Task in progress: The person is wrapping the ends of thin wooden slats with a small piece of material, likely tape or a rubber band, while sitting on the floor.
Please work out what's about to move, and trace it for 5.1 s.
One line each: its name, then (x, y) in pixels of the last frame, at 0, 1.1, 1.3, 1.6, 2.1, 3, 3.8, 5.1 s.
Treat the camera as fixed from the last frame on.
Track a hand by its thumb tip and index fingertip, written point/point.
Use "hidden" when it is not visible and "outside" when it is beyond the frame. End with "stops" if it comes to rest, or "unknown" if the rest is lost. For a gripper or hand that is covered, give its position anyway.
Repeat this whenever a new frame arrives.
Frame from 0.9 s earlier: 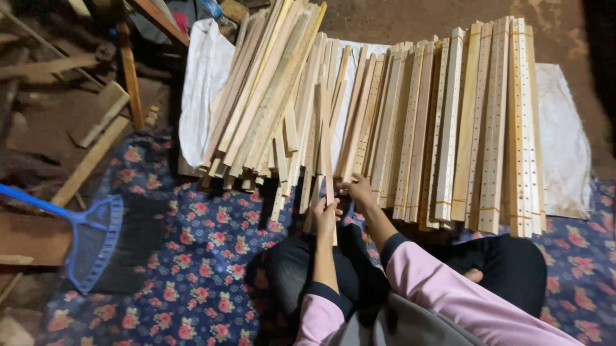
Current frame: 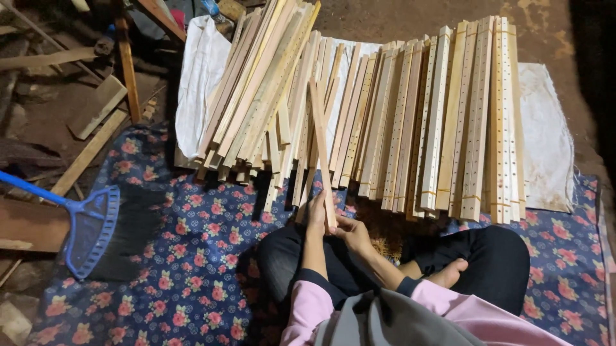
thin pale wooden slat: (322, 157) (332, 158) (350, 151) (360, 210) (339, 248) stops
left hand: (325, 191)/(330, 192) (335, 194)/(331, 187) (330, 221)/(327, 205) (301, 293)/(306, 274) (270, 296)/(276, 293) (337, 260)/(331, 244) (335, 257)/(331, 247) (406, 213)/(387, 224)
right hand: (324, 229)/(330, 214) (338, 191)/(333, 203) (359, 168)/(342, 175) (394, 169)/(387, 158) (402, 202)/(434, 176) (397, 199)/(434, 179) (394, 202)/(426, 184) (420, 216)/(413, 211)

